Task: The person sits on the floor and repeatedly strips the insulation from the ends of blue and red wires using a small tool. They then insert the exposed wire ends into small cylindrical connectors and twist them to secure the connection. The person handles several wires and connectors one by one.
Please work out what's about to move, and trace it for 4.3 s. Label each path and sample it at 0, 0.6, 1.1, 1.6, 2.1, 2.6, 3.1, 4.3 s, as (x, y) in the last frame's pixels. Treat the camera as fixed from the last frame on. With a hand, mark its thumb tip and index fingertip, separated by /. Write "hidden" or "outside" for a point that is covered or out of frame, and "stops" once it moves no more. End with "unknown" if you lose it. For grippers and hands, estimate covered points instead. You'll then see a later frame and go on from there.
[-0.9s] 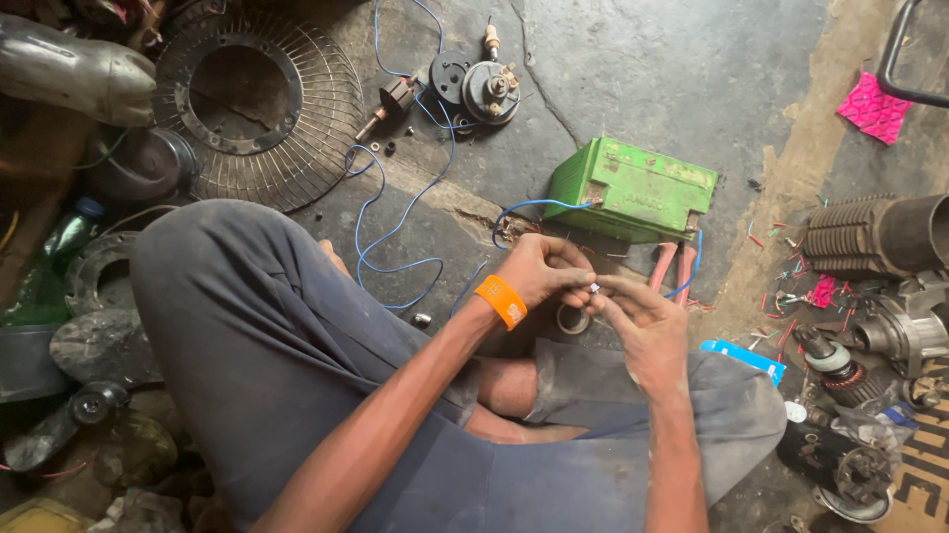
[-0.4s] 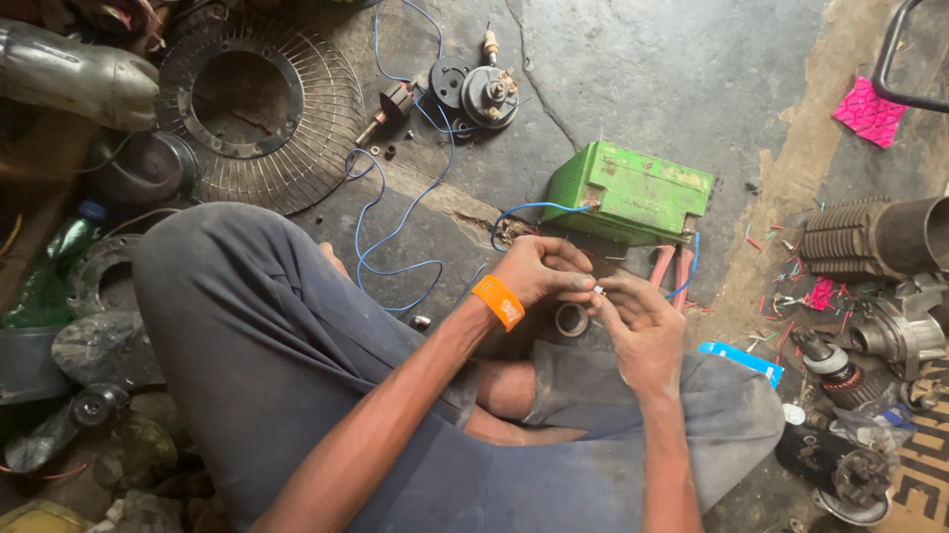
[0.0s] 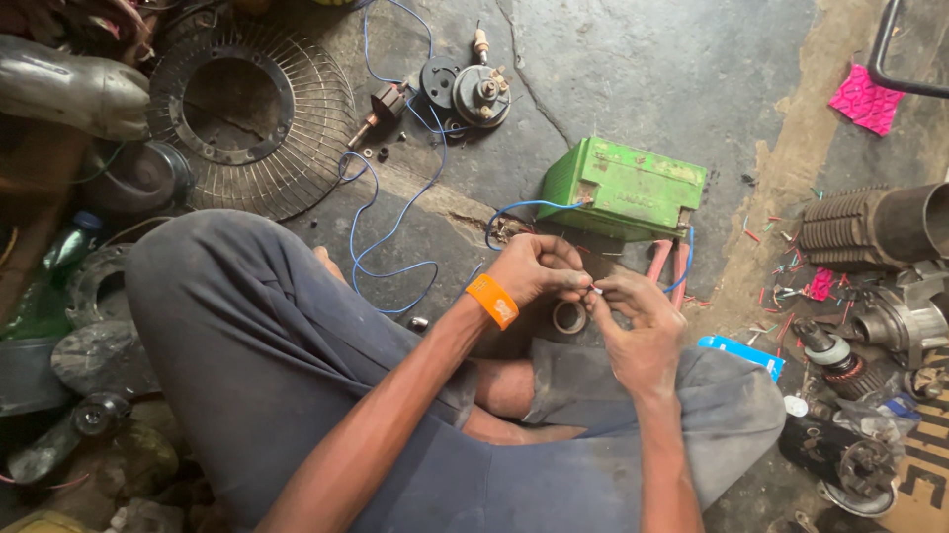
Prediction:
left hand: (581, 276)/(577, 269) (573, 297)/(573, 292) (568, 292)/(564, 288) (587, 281)/(576, 306) (554, 290)/(552, 275) (545, 286)/(547, 272) (580, 296)/(590, 279) (590, 302)/(591, 280)
right hand: (591, 298)/(600, 281) (596, 306)/(594, 291) (597, 298)/(585, 295) (594, 296)/(589, 286) (594, 294)/(589, 280) (604, 289)/(607, 276) (610, 298)/(615, 283) (604, 299)/(604, 288)

